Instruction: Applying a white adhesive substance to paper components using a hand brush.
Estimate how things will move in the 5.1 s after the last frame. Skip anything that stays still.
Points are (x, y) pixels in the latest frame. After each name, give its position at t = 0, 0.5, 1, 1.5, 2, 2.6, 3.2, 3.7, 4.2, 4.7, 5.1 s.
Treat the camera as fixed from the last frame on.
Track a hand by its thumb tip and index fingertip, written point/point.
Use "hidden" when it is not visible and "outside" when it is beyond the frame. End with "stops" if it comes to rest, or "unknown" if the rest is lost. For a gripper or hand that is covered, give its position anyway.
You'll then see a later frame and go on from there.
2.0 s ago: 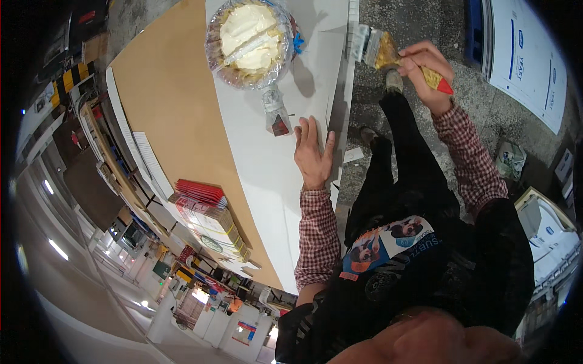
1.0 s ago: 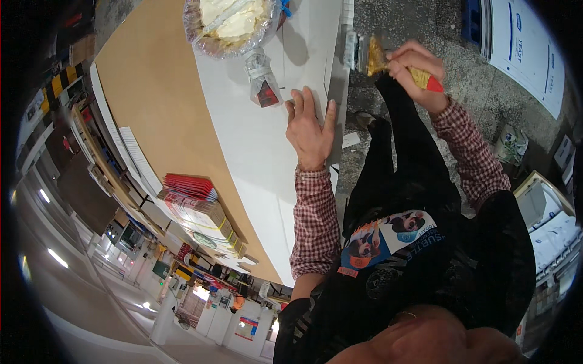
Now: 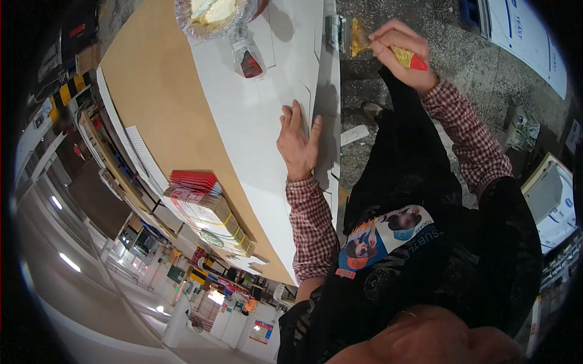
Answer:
glue brush with yellow, red-tipped handle: (370, 43) (373, 78) (392, 90) (372, 94) (378, 121) (376, 109) (369, 130) (381, 148) (366, 147) (365, 172) (376, 176)
left hand: (320, 119)/(293, 104) (324, 116)/(297, 101) (340, 133)/(295, 125) (318, 140)/(295, 124) (331, 136)/(298, 121) (325, 161)/(298, 145) (329, 159)/(300, 142) (337, 170)/(299, 168) (324, 178)/(298, 164) (331, 173)/(300, 162) (338, 183)/(303, 179)
right hand: (376, 46)/(377, 48) (381, 82)/(383, 82) (399, 92)/(404, 94) (376, 99)/(380, 98) (384, 121)/(385, 121) (383, 113)/(383, 113) (371, 135)/(376, 133) (388, 149)/(390, 150) (370, 153)/(369, 150) (367, 173)/(370, 173) (381, 177)/(382, 177)

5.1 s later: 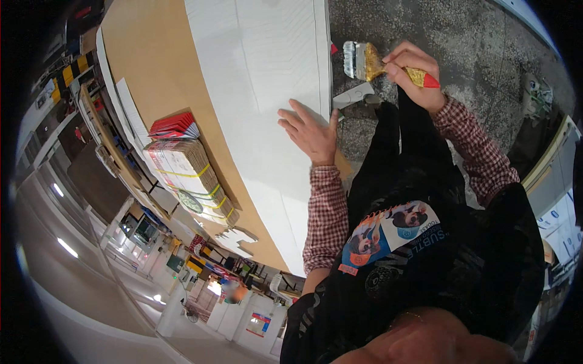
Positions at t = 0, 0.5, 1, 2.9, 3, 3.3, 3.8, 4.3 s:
glue brush with yellow, red-tipped handle: (383, 66) (365, 66) (368, 93) (366, 116) (368, 118) (364, 77) (378, 116) (363, 132)
left hand: (336, 112)/(290, 102) (316, 118)/(288, 101) (324, 114)/(288, 98) (321, 135)/(293, 120) (321, 135)/(292, 120) (322, 134)/(294, 119) (334, 148)/(294, 142) (322, 158)/(296, 142)
right hand: (391, 67)/(391, 69) (367, 69)/(370, 69) (371, 92)/(375, 95) (371, 112)/(372, 111) (373, 115)/(374, 113) (371, 79)/(371, 79) (385, 117)/(385, 115) (368, 134)/(368, 132)

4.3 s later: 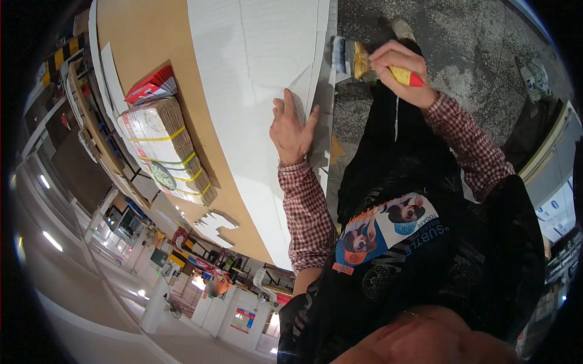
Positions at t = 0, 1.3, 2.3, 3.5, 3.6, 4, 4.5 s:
glue brush with yellow, red-tipped handle: (372, 65) (366, 69) (378, 114) (371, 100) (368, 97) (431, 24) hidden
left hand: (317, 109)/(286, 92) (312, 131)/(285, 119) (328, 140)/(288, 128) (320, 140)/(290, 124) (322, 140)/(292, 123) (338, 133)/(299, 124) (339, 146)/(302, 135)
right hand: (377, 67)/(378, 65) (369, 77)/(369, 74) (382, 116)/(383, 113) (377, 99)/(379, 99) (373, 98)/(376, 99) (465, 13)/(457, 8) unknown

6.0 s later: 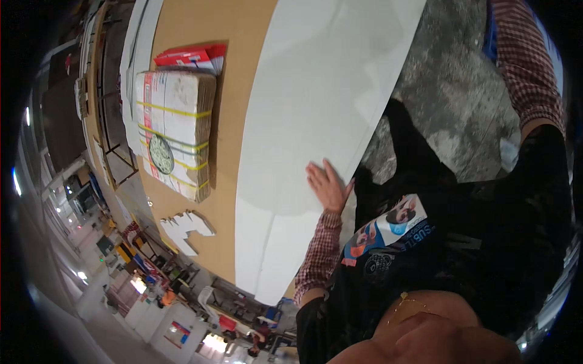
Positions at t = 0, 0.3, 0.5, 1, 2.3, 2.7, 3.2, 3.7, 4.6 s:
glue brush with yellow, red-tipped handle: hidden hidden (435, 149) (396, 164) (381, 177) (390, 184) (375, 189) (372, 198) (365, 203)
left hand: (354, 177)/(327, 156) (359, 171)/(331, 148) (350, 173)/(329, 150) (336, 176)/(324, 151) (340, 176)/(326, 151) (337, 189)/(312, 171) (327, 194)/(311, 173) (334, 192)/(314, 170) (319, 207)/(304, 186)

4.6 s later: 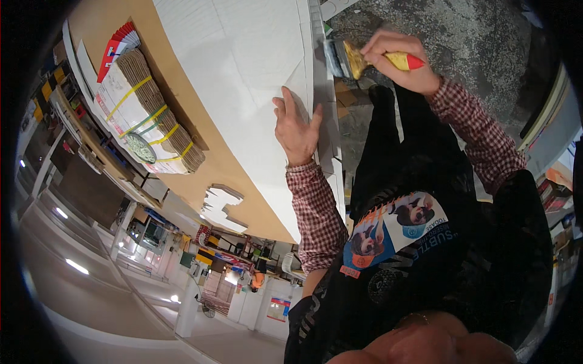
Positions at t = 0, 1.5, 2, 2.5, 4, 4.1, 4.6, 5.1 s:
glue brush with yellow, red-tipped handle: (366, 60) (369, 92) (378, 108) (374, 90) (368, 112) (365, 118) (380, 109) (384, 132)
left hand: (319, 109)/(283, 89) (322, 128)/(290, 112) (335, 118)/(293, 107) (327, 142)/(294, 128) (329, 157)/(300, 144) (329, 159)/(301, 144) (330, 157)/(302, 143) (337, 146)/(303, 143)
right hand: (371, 56)/(373, 57) (375, 89)/(376, 90) (382, 106)/(383, 104) (381, 87)/(381, 88) (374, 113)/(373, 114) (371, 118)/(370, 118) (388, 106)/(385, 108) (390, 130)/(390, 130)

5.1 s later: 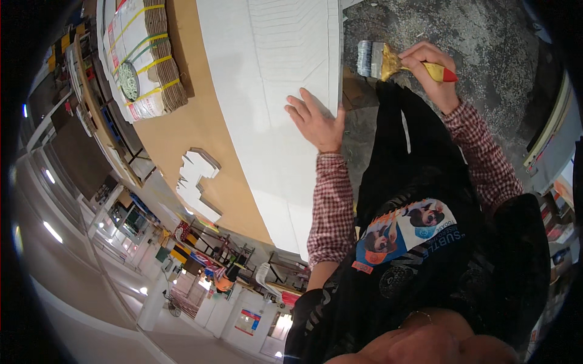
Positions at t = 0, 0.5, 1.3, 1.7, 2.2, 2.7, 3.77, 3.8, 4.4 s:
glue brush with yellow, red-tipped handle: (400, 64) (388, 73) (378, 83) (388, 88) (379, 85) (375, 106) (373, 143) (373, 145) (378, 157)
left hand: (340, 104)/(301, 90) (329, 126)/(296, 113) (332, 125)/(301, 111) (344, 127)/(302, 118) (327, 142)/(301, 124) (330, 142)/(303, 123) (328, 162)/(307, 143) (328, 162)/(307, 143) (341, 152)/(308, 138)
right hand: (408, 60)/(407, 62) (393, 74)/(393, 72) (384, 86)/(383, 85) (394, 86)/(392, 87) (383, 86)/(385, 88) (381, 108)/(381, 107) (377, 137)/(377, 139) (378, 140)/(378, 142) (381, 158)/(383, 157)

